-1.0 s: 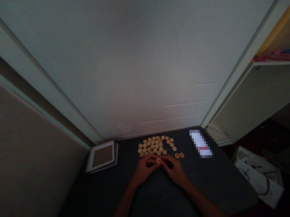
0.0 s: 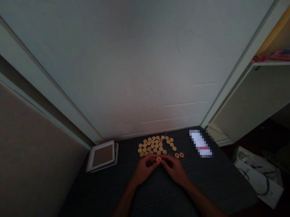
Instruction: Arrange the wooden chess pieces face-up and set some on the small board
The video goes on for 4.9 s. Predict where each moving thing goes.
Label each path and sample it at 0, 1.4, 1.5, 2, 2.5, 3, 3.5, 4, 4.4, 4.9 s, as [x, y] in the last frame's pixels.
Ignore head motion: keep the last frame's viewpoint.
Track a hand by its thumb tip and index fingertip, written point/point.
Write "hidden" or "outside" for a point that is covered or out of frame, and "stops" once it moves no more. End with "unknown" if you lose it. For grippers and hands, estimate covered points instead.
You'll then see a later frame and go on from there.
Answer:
round wooden chess piece, red character: [159, 160] [160, 161] [161, 161] [161, 160] [159, 162] [158, 160] [159, 161] [167, 157] [172, 157] [172, 157]
right hand: [161, 162]/[158, 158] [161, 160]/[161, 161] [162, 160]/[160, 160] [160, 163]/[160, 159] [158, 167]/[157, 162] [160, 165]/[157, 159] [161, 165]/[158, 159] [170, 162]/[166, 158] [175, 161]/[171, 158] [175, 162]/[171, 158]

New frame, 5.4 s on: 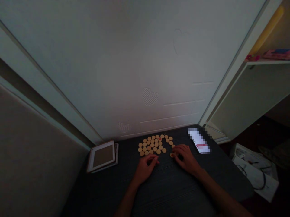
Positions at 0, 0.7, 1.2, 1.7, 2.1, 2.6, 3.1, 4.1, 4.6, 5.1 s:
round wooden chess piece, red character: [160, 139] [161, 142] [162, 143] [159, 157] [159, 160] [158, 158] [158, 156] [159, 157] [159, 157] [161, 159]
left hand: [159, 158]/[159, 160] [157, 157]/[158, 159] [157, 157]/[158, 159] [156, 156]/[158, 158] [159, 159]/[160, 159] [159, 160]/[160, 155] [160, 159]/[159, 155] [160, 159]/[160, 157] [160, 160]/[160, 157] [161, 163]/[162, 160]
right hand: [175, 155]/[172, 152] [163, 143]/[160, 142] [164, 144]/[163, 144] [163, 162]/[159, 157] [161, 165]/[158, 158] [161, 163]/[158, 158] [162, 161]/[160, 156] [161, 160]/[160, 156] [162, 160]/[160, 156] [160, 161]/[162, 160]

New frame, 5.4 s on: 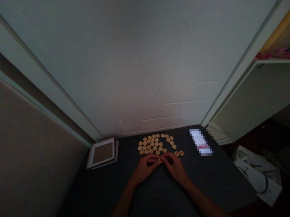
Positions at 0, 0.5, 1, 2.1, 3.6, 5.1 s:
round wooden chess piece, red character: [160, 160] [158, 158] [158, 159] [164, 157] hidden [168, 157]
round wooden chess piece, red character: [164, 151] [164, 151] [164, 151] [164, 151] [156, 154] [158, 166]
left hand: [161, 162]/[161, 159] [160, 159]/[160, 158] [158, 158]/[160, 158] [160, 161]/[161, 159] [154, 156]/[156, 155] [158, 165]/[159, 165]
right hand: [162, 158]/[161, 158] [161, 162]/[159, 158] [160, 162]/[158, 157] [166, 162]/[162, 159] [159, 160]/[158, 156] [159, 170]/[159, 165]

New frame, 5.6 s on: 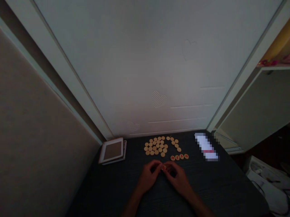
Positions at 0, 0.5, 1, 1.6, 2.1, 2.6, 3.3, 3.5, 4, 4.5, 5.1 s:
round wooden chess piece, red character: [164, 167] [165, 166] [164, 166] [164, 167] [164, 165] [164, 165] [166, 167] [166, 167] [165, 166] [167, 159] hidden
left hand: [163, 165]/[164, 167] [164, 167]/[166, 165] [163, 165]/[165, 164] [164, 166]/[165, 166] [164, 169]/[166, 162] [164, 168]/[165, 163] [167, 170]/[168, 167] [166, 169]/[168, 165] [164, 167]/[167, 164] [163, 164]/[164, 167] [162, 164]/[164, 167]
right hand: [163, 169]/[163, 167] [167, 166]/[165, 167] [164, 170]/[164, 166] [163, 171]/[163, 167] [166, 169]/[164, 166] [166, 169]/[165, 166] [166, 167]/[168, 167] [167, 166]/[167, 166] [166, 170]/[164, 165] [169, 161]/[166, 159] [178, 151]/[177, 149]

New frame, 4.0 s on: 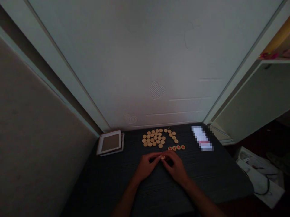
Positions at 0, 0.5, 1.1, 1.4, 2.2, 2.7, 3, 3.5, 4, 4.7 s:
round wooden chess piece, red character: [163, 157] [165, 150] hidden hidden [183, 147] stops
round wooden chess piece, dark character: [176, 141] [176, 141] [175, 142] [175, 142] [161, 155] [162, 156] stops
right hand: [163, 160]/[161, 156] [166, 152]/[164, 150] [175, 143]/[174, 141] [175, 142]/[176, 142] [162, 157]/[161, 154] [160, 160]/[161, 155] [161, 160]/[161, 155] [160, 160]/[162, 156] [162, 157]/[162, 157] [160, 162]/[159, 155]

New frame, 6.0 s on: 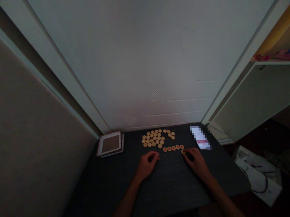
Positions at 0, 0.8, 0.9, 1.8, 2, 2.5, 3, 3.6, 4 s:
round wooden chess piece, dark character: [145, 145] [145, 145] [145, 149] [163, 162] [163, 164] [163, 161] [162, 158] [163, 161] [178, 152]
left hand: [159, 154]/[160, 157] [146, 151]/[147, 146] [146, 152]/[147, 149] [162, 160]/[163, 161] [163, 161]/[164, 161] [163, 160]/[162, 161] [164, 161]/[163, 158] [163, 159]/[163, 160] [163, 161]/[163, 161]
right hand: [185, 155]/[183, 152] [168, 162]/[166, 160] [165, 164]/[162, 164] [164, 165]/[163, 163] [165, 162]/[164, 163] [163, 167]/[163, 162] [165, 163]/[162, 159] [165, 165]/[162, 161] [180, 156]/[178, 152]

